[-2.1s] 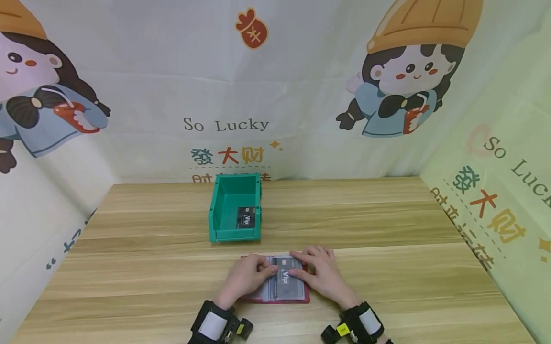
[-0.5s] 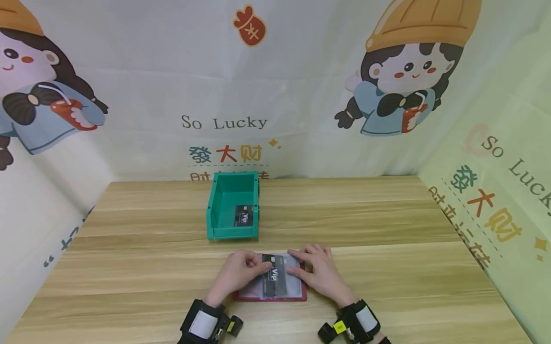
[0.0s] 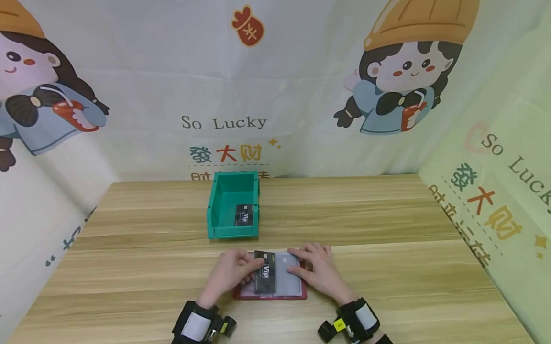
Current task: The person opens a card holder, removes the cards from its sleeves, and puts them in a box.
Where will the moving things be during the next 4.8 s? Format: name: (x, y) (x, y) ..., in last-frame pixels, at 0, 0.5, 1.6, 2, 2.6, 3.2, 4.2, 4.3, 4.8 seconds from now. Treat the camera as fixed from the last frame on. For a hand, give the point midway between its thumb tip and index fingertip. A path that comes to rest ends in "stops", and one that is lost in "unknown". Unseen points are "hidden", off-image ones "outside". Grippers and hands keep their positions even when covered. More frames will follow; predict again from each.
black VIP card: (265, 272) (256, 265) (242, 217) (240, 205) (241, 205) (244, 209) (246, 213) stops
left hand: (255, 259) (246, 253) (228, 211) (225, 198) (229, 202) (233, 206) (239, 213) (239, 214) (240, 218)

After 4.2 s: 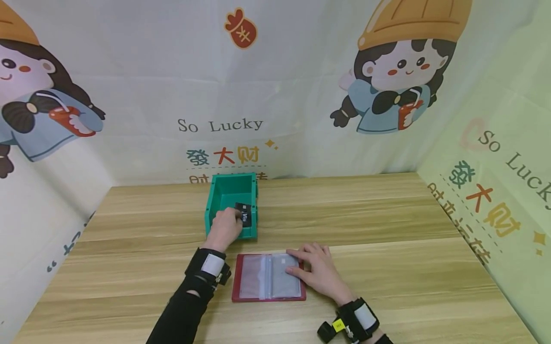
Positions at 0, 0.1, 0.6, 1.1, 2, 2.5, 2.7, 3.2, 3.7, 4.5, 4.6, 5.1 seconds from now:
left hand: (237, 215) (238, 216) (238, 220) (237, 214) (262, 257) (263, 262) (263, 262) (264, 262) (266, 262) (271, 265) (271, 265) (267, 262)
right hand: (280, 255) (279, 255) (279, 255) (280, 254) (280, 254) (282, 257) (283, 258) (282, 261) (282, 261) (283, 266) (282, 266) (279, 260)

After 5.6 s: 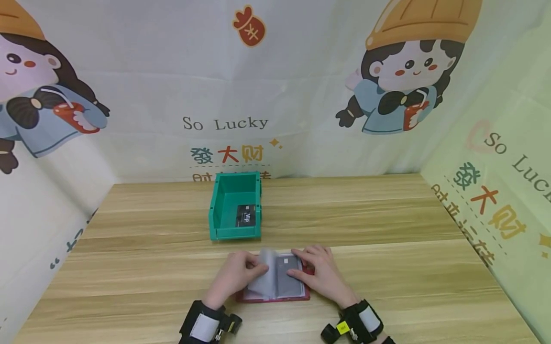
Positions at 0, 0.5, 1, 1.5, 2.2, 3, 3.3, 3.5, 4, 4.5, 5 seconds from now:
plain black chip card: (288, 276) (288, 276) (288, 276) (288, 276) (285, 276) (284, 276) (282, 276) (282, 277) (280, 276) (275, 277) (268, 276)
left hand: (260, 263) (250, 258) (258, 263) (264, 260) (270, 263) (268, 264) (268, 263) (268, 264) (266, 264) (261, 264) (257, 264)

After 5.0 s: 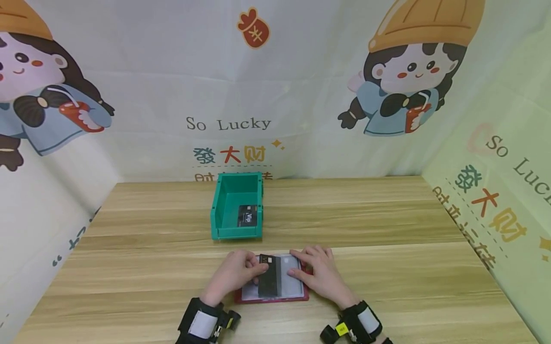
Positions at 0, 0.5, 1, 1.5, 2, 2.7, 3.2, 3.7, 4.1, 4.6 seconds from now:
plain black chip card: (269, 276) (262, 271) (254, 242) (246, 220) (245, 209) (246, 208) (247, 211) stops
left hand: (258, 264) (252, 258) (242, 234) (232, 214) (229, 202) (234, 203) (238, 209) (241, 211) (240, 215) (248, 211)

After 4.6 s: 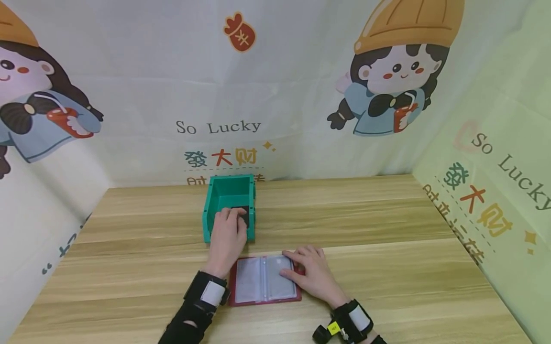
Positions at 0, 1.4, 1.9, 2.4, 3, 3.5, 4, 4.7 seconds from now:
left hand: (240, 213) (260, 259) (264, 257) (263, 257) (249, 256) (240, 254) (242, 261) (255, 264)

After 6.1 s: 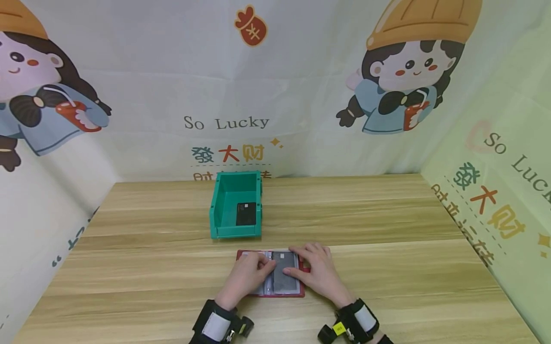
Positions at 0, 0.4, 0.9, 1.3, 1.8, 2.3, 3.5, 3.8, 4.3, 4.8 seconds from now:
plain black chip card: (284, 271) (283, 271) (282, 272) (279, 272) (274, 272) (272, 272) (255, 244) (250, 231) (244, 214) (242, 208)
left hand: (268, 262) (268, 261) (268, 261) (265, 262) (260, 262) (258, 262) (241, 236) (236, 225) (228, 208) (229, 206)

